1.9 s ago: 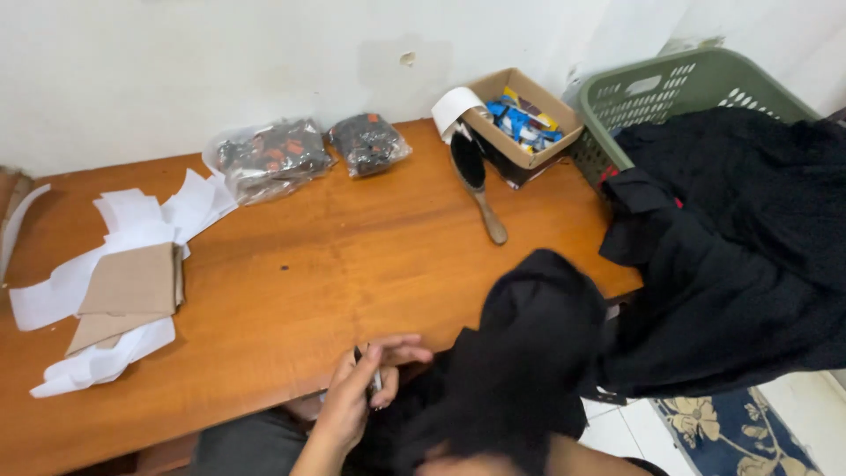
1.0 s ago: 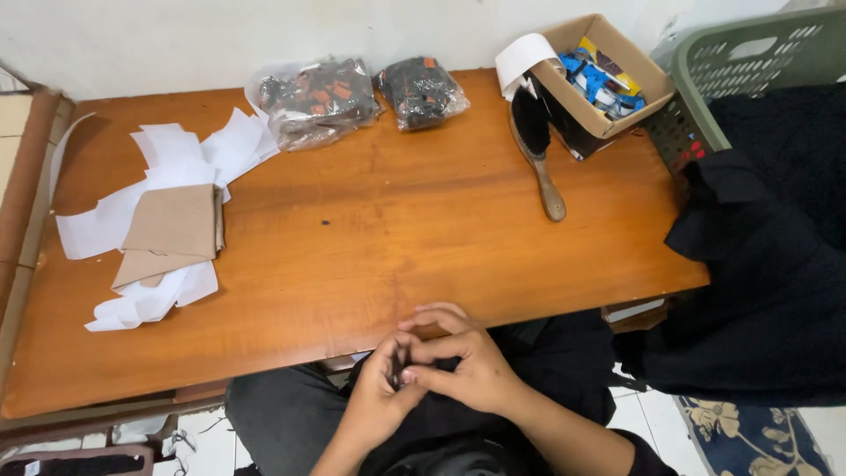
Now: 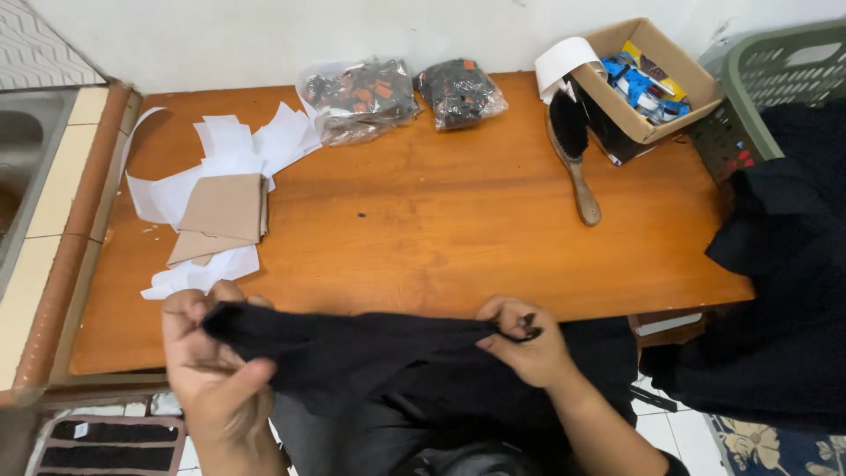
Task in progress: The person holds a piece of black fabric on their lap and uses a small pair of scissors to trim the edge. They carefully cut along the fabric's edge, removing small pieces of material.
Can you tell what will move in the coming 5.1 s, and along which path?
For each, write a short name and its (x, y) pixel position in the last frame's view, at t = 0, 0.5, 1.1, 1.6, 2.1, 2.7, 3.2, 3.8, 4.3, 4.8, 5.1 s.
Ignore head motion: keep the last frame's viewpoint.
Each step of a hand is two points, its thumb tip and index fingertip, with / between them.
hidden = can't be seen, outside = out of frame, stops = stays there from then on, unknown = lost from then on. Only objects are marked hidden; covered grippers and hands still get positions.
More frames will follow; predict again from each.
black fabric garment: (430, 383) (447, 373) (450, 358) (452, 354) (443, 340) (478, 233) (425, 242) (423, 240) (428, 232) stops
small black thread scissors: (526, 327) (601, 308) (634, 286) (631, 266) (626, 256) (721, 90) (473, 138) (500, 130) (510, 133) stops
left hand: (266, 361)/(205, 316) (301, 310)/(268, 299) (290, 300)/(309, 288) (288, 291)/(301, 291) (283, 282)/(284, 291) (256, 171)/(256, 173) (269, 153)/(264, 141) (414, 158)/(419, 163) (412, 159)/(390, 161) (398, 145)/(415, 144) (391, 128)/(440, 139)
right hand: (480, 340)/(521, 337) (540, 303)/(587, 324) (566, 281)/(610, 307) (561, 271)/(609, 291) (560, 263)/(608, 280) (719, 56)/(697, 80) (448, 143)/(469, 150) (466, 151)/(493, 148) (469, 152)/(506, 150) stops

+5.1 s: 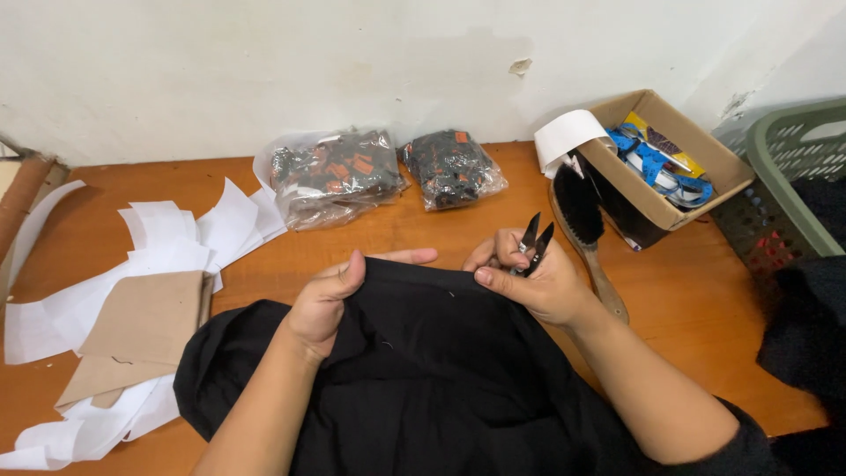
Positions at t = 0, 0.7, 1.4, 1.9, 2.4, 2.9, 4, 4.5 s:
small black thread scissors: (531, 246) (531, 254) (510, 274) (510, 264) (498, 258) (509, 277) (472, 281) (464, 284)
left hand: (365, 246)/(431, 251) (364, 242)/(430, 243) (372, 242)/(436, 244) (373, 242)/(437, 247) (385, 245)/(432, 253) (400, 251)/(410, 273) (413, 260)/(422, 259) (408, 264)/(426, 257)
right hand: (475, 267)/(525, 268) (475, 248)/(524, 276) (448, 272)/(511, 287) (460, 264)/(511, 271) (487, 263)/(472, 227) (463, 292)/(498, 281) (456, 283)/(461, 260) (460, 283)/(462, 277)

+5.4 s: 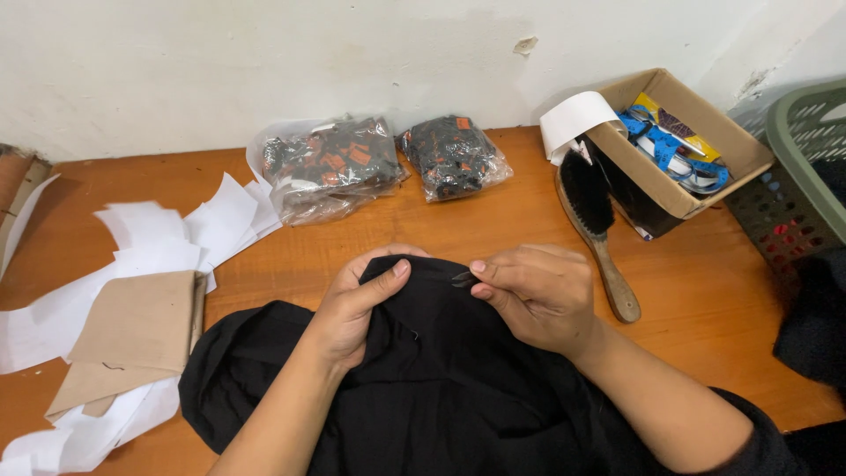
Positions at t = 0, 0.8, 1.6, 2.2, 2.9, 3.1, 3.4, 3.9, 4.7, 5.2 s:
left hand: (406, 262)/(423, 254) (411, 272)/(428, 255) (431, 293)/(435, 251) (429, 292)/(434, 249) (432, 294)/(437, 250) (432, 293)/(436, 248) (436, 295)/(439, 249) (433, 295)/(437, 246) (437, 298)/(440, 248) (440, 299)/(441, 247)

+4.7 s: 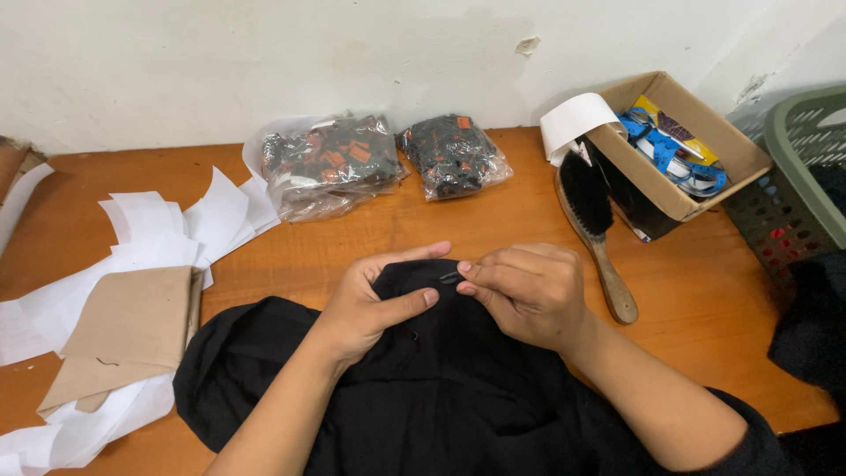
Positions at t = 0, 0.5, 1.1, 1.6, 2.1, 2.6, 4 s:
small black thread scissors: (456, 278) (454, 279) (455, 277) (451, 279) (453, 280) (449, 281) (495, 263)
left hand: (438, 296)/(441, 247) (440, 298)/(442, 246) (440, 296)/(442, 247) (444, 298)/(446, 245) (441, 297)/(443, 243) (444, 299)/(446, 245) (433, 279)/(445, 249)

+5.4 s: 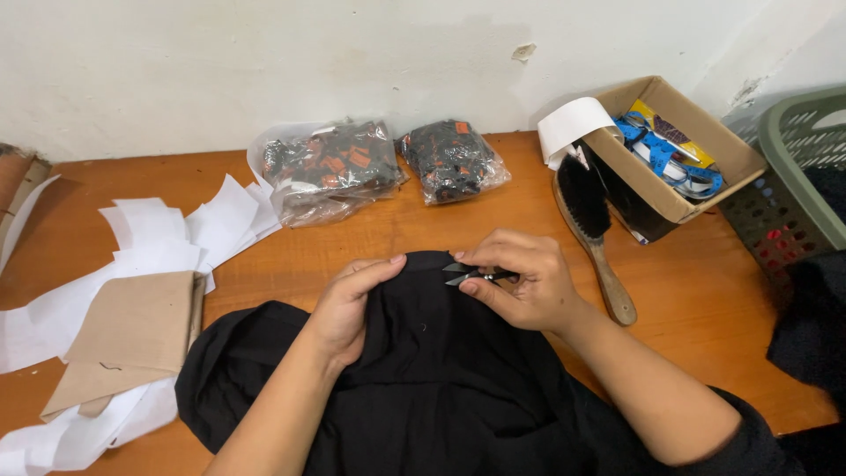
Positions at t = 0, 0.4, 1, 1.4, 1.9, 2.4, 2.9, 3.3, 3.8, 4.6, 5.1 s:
small black thread scissors: (476, 274) (473, 270) (466, 274) (473, 269) (464, 274) stops
left hand: (405, 260)/(418, 271) (406, 257)/(419, 274) (410, 263)/(431, 278) (403, 258)/(422, 274) (411, 264)/(432, 278) (414, 264)/(437, 281) (410, 263)/(433, 279) (412, 263)/(437, 281) stops

